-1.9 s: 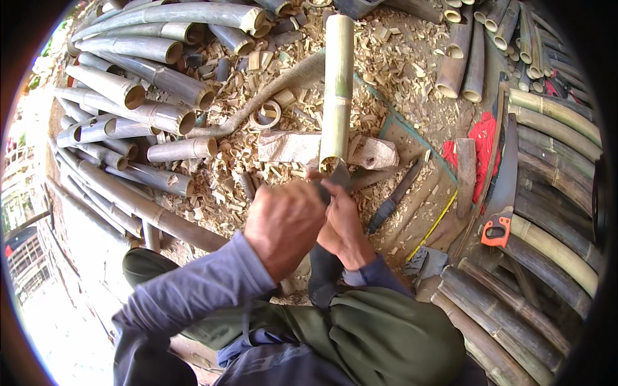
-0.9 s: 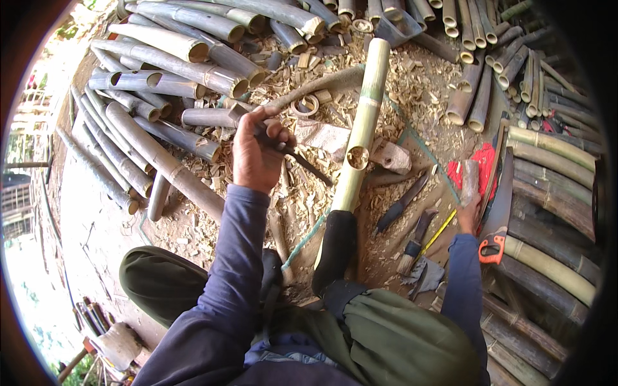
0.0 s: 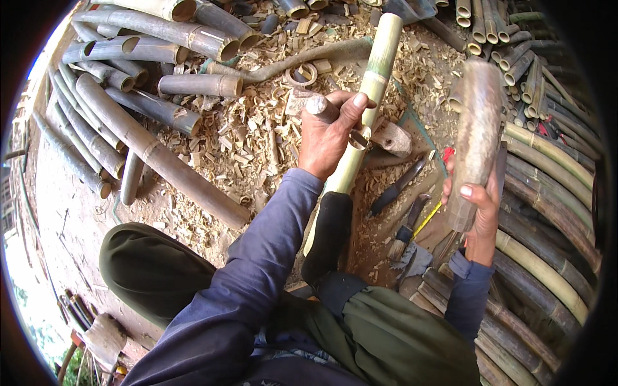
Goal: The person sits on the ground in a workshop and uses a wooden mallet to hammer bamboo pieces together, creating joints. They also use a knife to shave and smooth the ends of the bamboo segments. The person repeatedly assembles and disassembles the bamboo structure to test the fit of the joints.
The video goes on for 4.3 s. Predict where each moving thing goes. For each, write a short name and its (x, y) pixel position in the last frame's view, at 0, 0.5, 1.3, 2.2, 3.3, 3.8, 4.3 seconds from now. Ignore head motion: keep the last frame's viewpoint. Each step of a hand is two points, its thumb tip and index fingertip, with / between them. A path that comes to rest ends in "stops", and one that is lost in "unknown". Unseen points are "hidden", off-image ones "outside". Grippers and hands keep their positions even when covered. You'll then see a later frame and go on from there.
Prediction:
wooden club mallet: (476, 145) (410, 79) (361, 116) (428, 71) (441, 86) (517, 205) (519, 203)
metal chisel: (336, 121) (339, 123) (333, 133) (330, 100) (380, 122) (412, 102) (407, 131)
left hand: (363, 96)/(370, 107) (368, 114)/(377, 111) (363, 128)/(364, 118) (337, 73)/(339, 64) (400, 126)/(398, 121) (440, 112)/(433, 112) (428, 162)/(417, 158)
right hand: (467, 186)/(470, 138) (437, 169)/(452, 51) (428, 157)/(355, 84) (456, 166)/(473, 73) (438, 160)/(434, 61) (469, 215)/(501, 185) (484, 208)/(504, 194)

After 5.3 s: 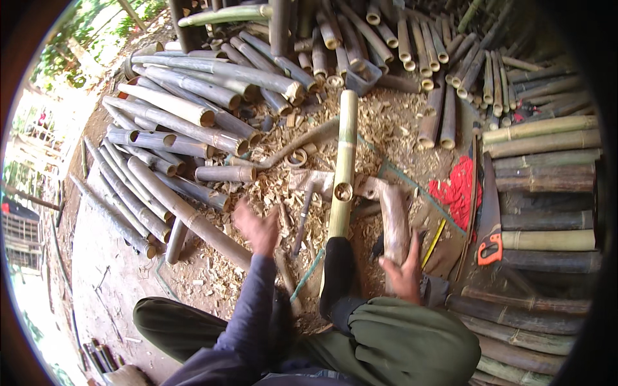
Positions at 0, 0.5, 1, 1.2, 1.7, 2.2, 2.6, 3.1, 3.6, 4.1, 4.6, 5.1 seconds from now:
wooden club mallet: (395, 230) (395, 303) (395, 303) (395, 303) (436, 250) (349, 145) (326, 162) (349, 151) (361, 170) hidden hidden hidden
pale green bamboo pole: (344, 174) (344, 174) (344, 174) (344, 174) (344, 174) (344, 174) (344, 174) (344, 174) (344, 174) (344, 177) (97, 162) (117, 237)
brown bamboo pole with crosspiece: (185, 214) (176, 225) (349, 222) (352, 212) (352, 204) (347, 204) (354, 200) (351, 203) (346, 205) (310, 213) (64, 208) (114, 194)
left hand: (278, 206)/(247, 197) (232, 226)/(224, 226) (385, 274)/(380, 249) (386, 262)/(385, 241) (382, 260)/(383, 235) (376, 261)/(377, 238) (375, 256)/(367, 230) (366, 254)/(357, 230) (354, 248)/(350, 230) (313, 260)/(315, 246) (183, 178)/(181, 171) (160, 185)/(145, 199)

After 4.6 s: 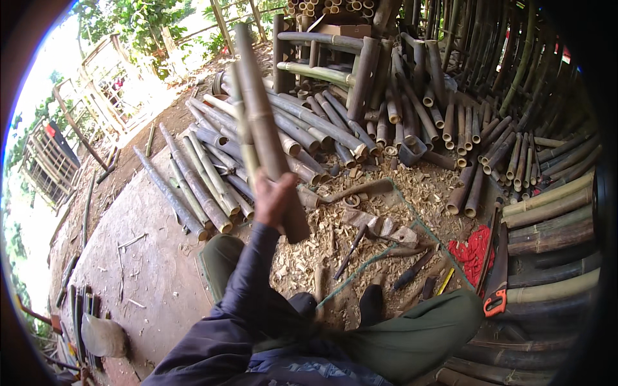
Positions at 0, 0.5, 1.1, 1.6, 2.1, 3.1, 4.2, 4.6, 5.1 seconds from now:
metal chisel: (351, 251) (351, 251) (351, 251) (351, 251) (351, 251) (464, 257) (460, 268) stops
pale green bamboo pole: (245, 135) (195, 205) (215, 199) (215, 199) (215, 199) (215, 199) (215, 199) (215, 199) (194, 213)
brown bamboo pole with crosspiece: (266, 135) (213, 172) (229, 174) (229, 174) (229, 174) (229, 174) (229, 174) (229, 174) (226, 183)
dark bamboo tube with two holes: (220, 143) (220, 143) (268, 141) (276, 143) (334, 143) (366, 170) (375, 231) (380, 236) (367, 228)
notched wooden support block: (380, 227) (380, 227) (380, 227) (380, 227) (380, 227) (380, 227) (386, 213) (397, 214) (391, 223)
left hand: (291, 175)/(285, 173) (238, 188)/(219, 194) (261, 161)/(264, 167) (233, 144)/(241, 147) (259, 147)/(264, 149) (327, 236)/(317, 218) (346, 252)/(344, 235) (276, 209)/(259, 202) (228, 243)/(221, 246)
right hand: (399, 315)/(416, 298) (401, 311)/(413, 299) (414, 341)/(421, 340) (353, 268)/(353, 256) (353, 256)/(357, 247) (463, 263)/(468, 266) (392, 247)/(407, 240) (402, 247)/(417, 237) (401, 223)/(415, 209)

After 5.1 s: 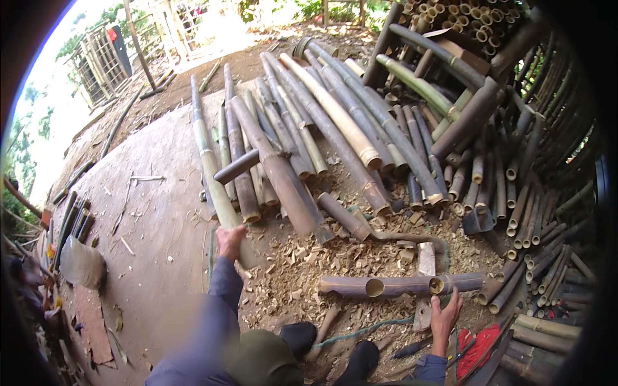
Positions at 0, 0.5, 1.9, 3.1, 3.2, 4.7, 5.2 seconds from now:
wooden club mallet: hidden hidden hidden hidden hidden (418, 295) (437, 317)
pale green bamboo pole: (218, 188) (535, 190) (537, 272) (538, 282) (537, 283) hidden hidden
brown bamboo pole with crosspiece: (270, 162) (531, 209) (483, 242) (395, 209) (396, 210) (458, 256) (465, 255)
left hand: (245, 230)/(236, 227) (376, 209)/(365, 164) (423, 267)/(475, 289) (441, 259)/(442, 223) (438, 257)/(439, 221) (458, 288)/(463, 250) (459, 281)/(459, 252)
right hand: (435, 297)/(454, 288) (426, 297)/(440, 260) (474, 306)/(480, 288) (450, 272)/(464, 255) (449, 272)/(464, 254) (402, 321)/(421, 314) (423, 335)/(434, 333)

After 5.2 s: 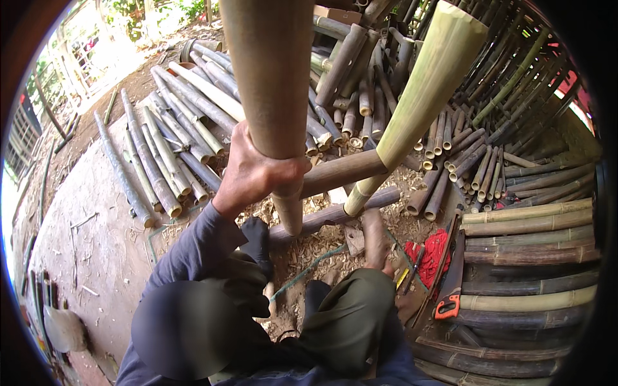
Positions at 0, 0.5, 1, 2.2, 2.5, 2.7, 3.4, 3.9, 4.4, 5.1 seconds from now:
wooden club mallet: (375, 238) (393, 217) hidden outside outside outside (492, 29) (495, 42) (502, 45) (531, 184)
pale green bamboo pole: (404, 130) (406, 137) (416, 138) (410, 149) (399, 141) (415, 143) (405, 137) (380, 84) (405, 96) (476, 163)
brown bamboo pole with crosspiece: (278, 135) (297, 129) (304, 133) (301, 142) (288, 137) (295, 143) (294, 134) (303, 88) (279, 89) (327, 233)
left hand: (305, 163)/(297, 144) (323, 159)/(314, 132) (322, 155)/(313, 131) (324, 154)/(318, 130) (308, 152)/(302, 128) (311, 144)/(301, 106) (337, 93)/(324, 70) (333, 96)/(327, 67) (310, 97)/(308, 74) (392, 271)/(356, 195)
right hand: (368, 258)/(380, 254) (404, 233)/(414, 213) (529, 60)/(527, 22) unknown

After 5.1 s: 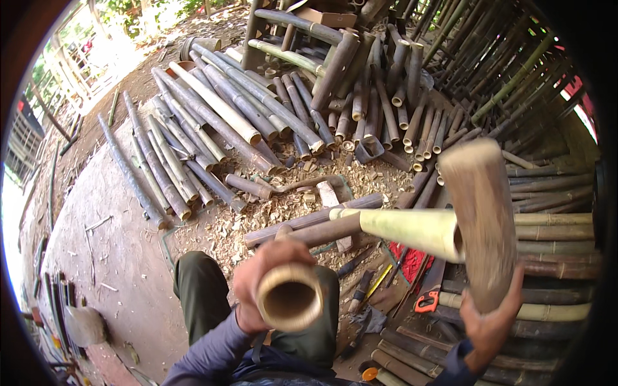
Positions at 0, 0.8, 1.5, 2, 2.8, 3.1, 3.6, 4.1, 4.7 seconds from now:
wooden club mallet: (482, 222) (483, 270) (533, 307) (454, 330) (391, 321) (379, 323) (485, 321) (346, 322) (295, 326)
pale green bamboo pole: (396, 228) (399, 257) (387, 257) (375, 270) (392, 285) (387, 281) (373, 280) (373, 280) (405, 259)
brown bamboo pole with crosspiece: (286, 270) (303, 298) (301, 300) (305, 300) (297, 305) (292, 302) (296, 299) (269, 289) hidden
left hand: (324, 291)/(301, 252) (346, 325)/(336, 306) (346, 342)/(340, 312) (352, 338)/(350, 308) (337, 338)/(340, 311) (335, 334)/(338, 305) (342, 336)/(341, 303) (326, 332)/(325, 305) (317, 317)/(320, 283)
right hand: (472, 301)/(514, 261) (450, 325)/(495, 302) (464, 348)/(493, 318) (390, 356)/(419, 322) (371, 371)/(397, 330) (368, 364)/(389, 329) (369, 365)/(394, 325) (360, 370)/(381, 329) (342, 376)/(366, 335)

